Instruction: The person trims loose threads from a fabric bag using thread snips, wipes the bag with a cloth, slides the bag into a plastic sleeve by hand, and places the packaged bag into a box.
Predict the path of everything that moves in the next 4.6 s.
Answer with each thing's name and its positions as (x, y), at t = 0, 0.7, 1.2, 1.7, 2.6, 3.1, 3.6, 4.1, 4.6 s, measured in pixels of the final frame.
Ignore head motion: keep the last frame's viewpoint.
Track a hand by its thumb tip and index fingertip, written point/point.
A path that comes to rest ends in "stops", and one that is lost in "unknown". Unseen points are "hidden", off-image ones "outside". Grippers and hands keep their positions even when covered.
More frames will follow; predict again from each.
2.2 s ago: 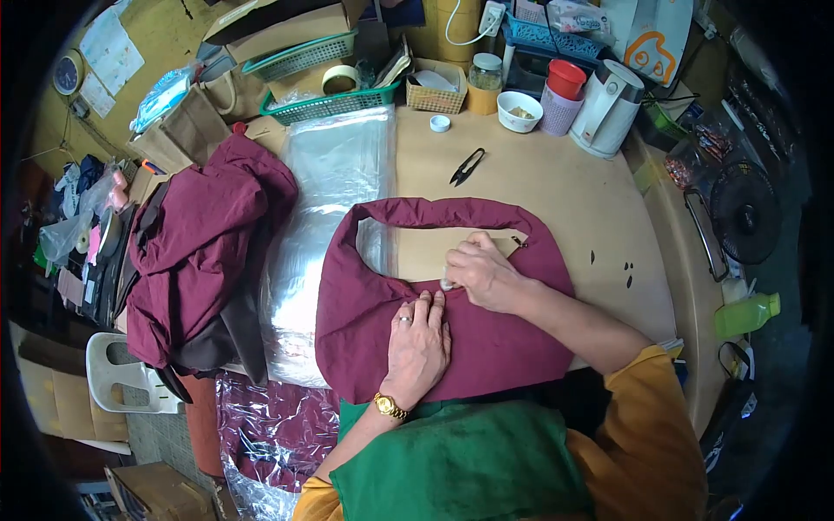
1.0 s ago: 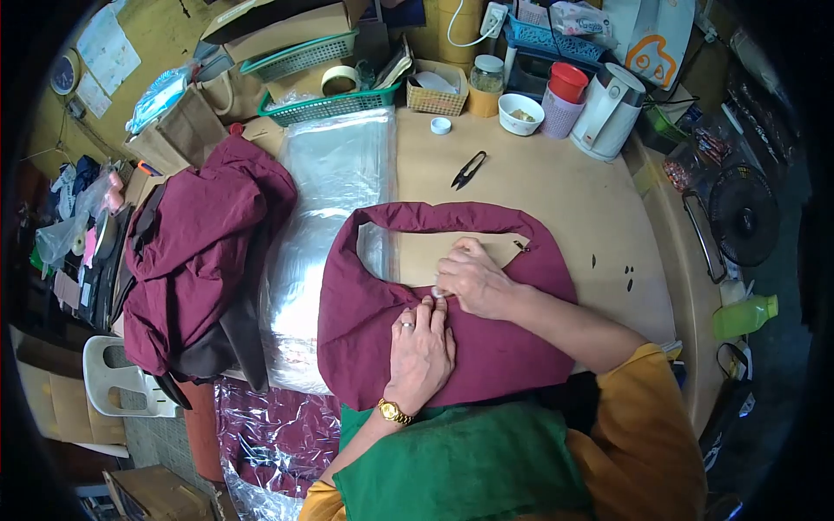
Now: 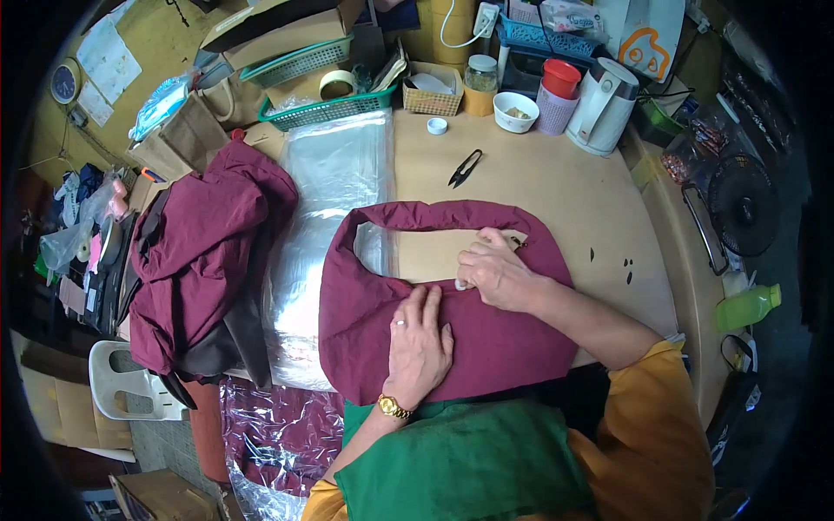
maroon fabric shoulder bag: (452, 333) (462, 331) (462, 336) (455, 349) (462, 338) stops
small white wiping cloth: (463, 283) (458, 254) (458, 247) (431, 281) (369, 275) (370, 266) (377, 282) (403, 274) (376, 259)
left hand: (448, 329)/(434, 287) (463, 344)/(442, 299) (455, 339)/(443, 301) (405, 289)/(398, 274) (374, 304)/(365, 252) (378, 302)/(368, 248) (382, 303)/(371, 248) (390, 297)/(366, 244) (379, 301)/(366, 245)
right hand: (470, 281)/(469, 285) (471, 258)/(466, 255) (467, 251)/(470, 249) (449, 285)/(447, 282) (381, 269)/(379, 266) (378, 266)/(386, 267) (383, 282)/(393, 286) (410, 279)/(419, 281) (383, 261)/(392, 262)

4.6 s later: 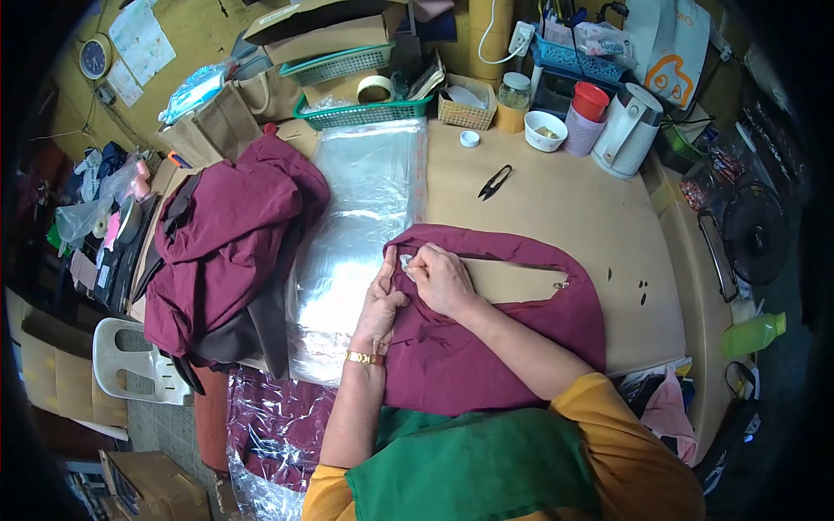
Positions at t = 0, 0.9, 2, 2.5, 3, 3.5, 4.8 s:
maroon fabric shoulder bag: (486, 349) (465, 349) (464, 346) (463, 346) (462, 347) (469, 345) (508, 297)
small white wiping cloth: (407, 262) (506, 231) (523, 273) (522, 243) (497, 273) (485, 168) (478, 150)
black thread snips: (495, 182) (495, 182) (495, 182) (495, 182) (495, 182) (481, 163) (483, 146)
left hand: (406, 304)/(395, 248) (525, 304)/(524, 278) (507, 320)/(514, 291) (510, 320)/(516, 292) (510, 317)/(515, 290) (521, 314)/(526, 281) (431, 362)/(450, 337)
right hand: (413, 265)/(421, 266) (515, 234)/(519, 233) (533, 280)/(536, 283) (531, 246)/(533, 249) (509, 262)/(510, 262) (495, 171)/(498, 158) unknown

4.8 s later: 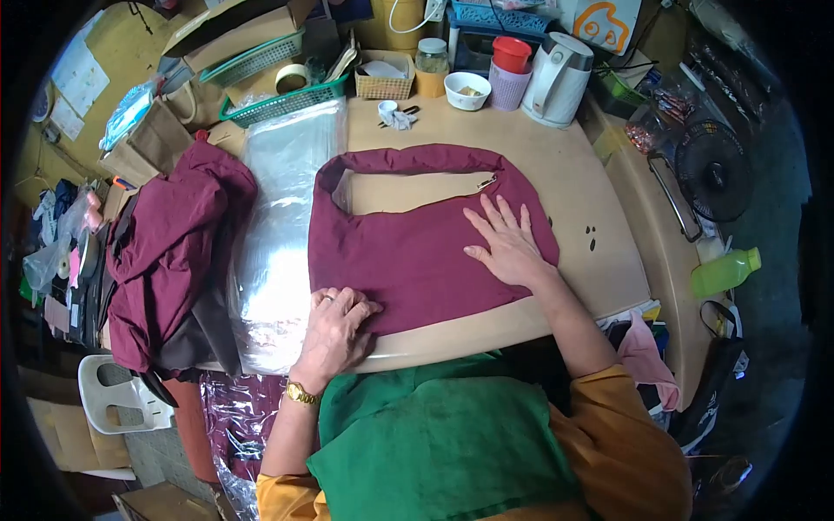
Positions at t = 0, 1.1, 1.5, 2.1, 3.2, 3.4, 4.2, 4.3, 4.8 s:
maroon fabric shoulder bag: (427, 258) (424, 259) (411, 235) stops
left hand: (367, 336)/(378, 307) (321, 201)/(309, 183) (269, 257)/(253, 239) (260, 296)/(251, 291) (287, 281)/(258, 251) (274, 278)/(246, 250) (260, 249)/(258, 257) (259, 236)/(247, 256) (250, 290)/(229, 261)

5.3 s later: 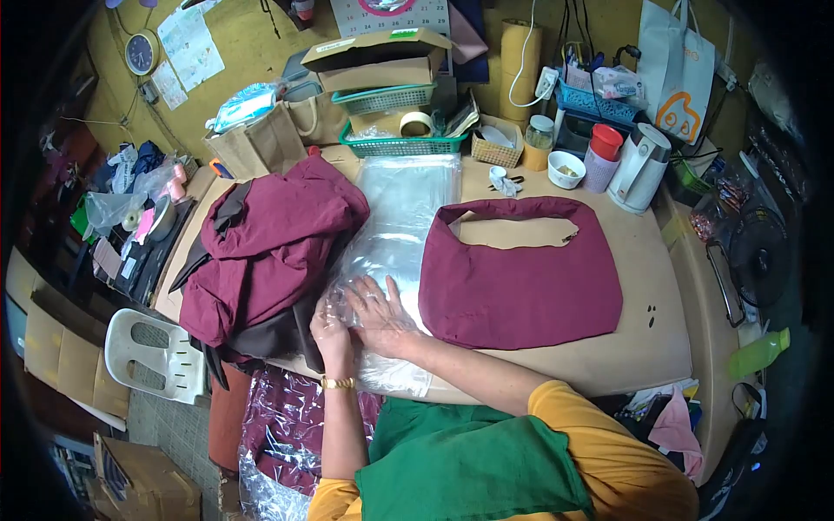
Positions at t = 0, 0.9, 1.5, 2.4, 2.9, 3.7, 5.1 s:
clear plastic sleeve: (388, 271) (384, 287) (377, 296) (329, 428) (445, 373) (501, 367) (496, 360)
left hand: (330, 311)/(328, 292) (324, 342)/(315, 320) (339, 362)/(317, 329) (471, 406)/(486, 387) (503, 326)/(489, 323) (524, 359)/(515, 371) (441, 378)/(444, 376)
right hand: (351, 328)/(349, 288) (343, 344)/(336, 343) (343, 343)/(341, 334) (421, 367)/(416, 371) (525, 319)/(527, 318) (571, 280)/(567, 292) (628, 298)/(619, 301)

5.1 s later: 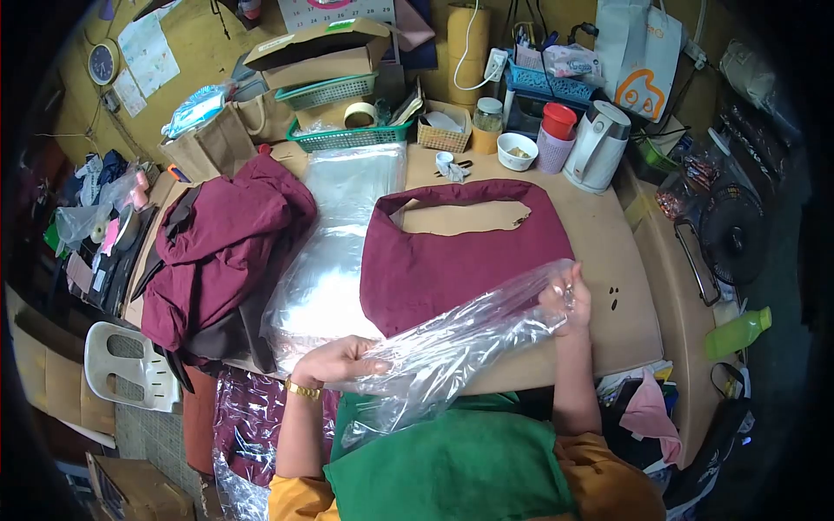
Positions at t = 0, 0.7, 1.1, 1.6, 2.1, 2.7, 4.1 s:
maroon fabric shoulder bag: (467, 266) (467, 266) (467, 266) (467, 266) (467, 266) (469, 275) (496, 316)
clear plastic sleeve: (437, 352) (436, 340) (437, 338) (414, 326) (399, 346) (321, 240) (397, 255)
left hand: (382, 371)/(387, 369) (353, 364)/(368, 350) (350, 355)/(357, 355) (298, 325)/(304, 318) (273, 327)/(293, 322) (349, 281)/(319, 240) (385, 352)/(359, 301)
right hand: (579, 281)/(570, 286) (544, 286)/(534, 294) (574, 261)/(557, 292) (552, 276)/(545, 297) (517, 332)/(508, 335) (487, 309)/(494, 269) (474, 289)/(474, 273)

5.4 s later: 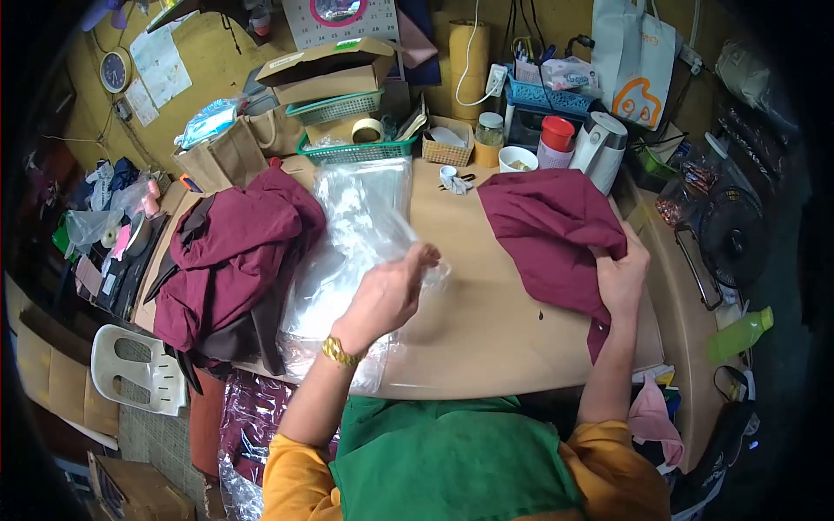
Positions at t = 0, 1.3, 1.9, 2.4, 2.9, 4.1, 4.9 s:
maroon fabric shoulder bag: (558, 240) (497, 317) (463, 243) (512, 281) (509, 275) (467, 303) (464, 313)
clear plastic sleeve: (371, 247) (431, 236) (465, 263) (501, 289) (505, 296) (485, 305) (477, 310)
left hand: (412, 277)/(434, 258) (425, 288)/(428, 259) (426, 335)/(424, 318) (456, 404)/(469, 366) (435, 366)/(452, 327) (385, 356)/(370, 319) (383, 348)/(359, 323)
right hand: (592, 237)/(597, 224) (485, 311)/(480, 295) (497, 207)/(510, 191) (437, 320)/(425, 283) (433, 298)/(432, 250) (429, 261)/(435, 222) (421, 272)/(421, 220)

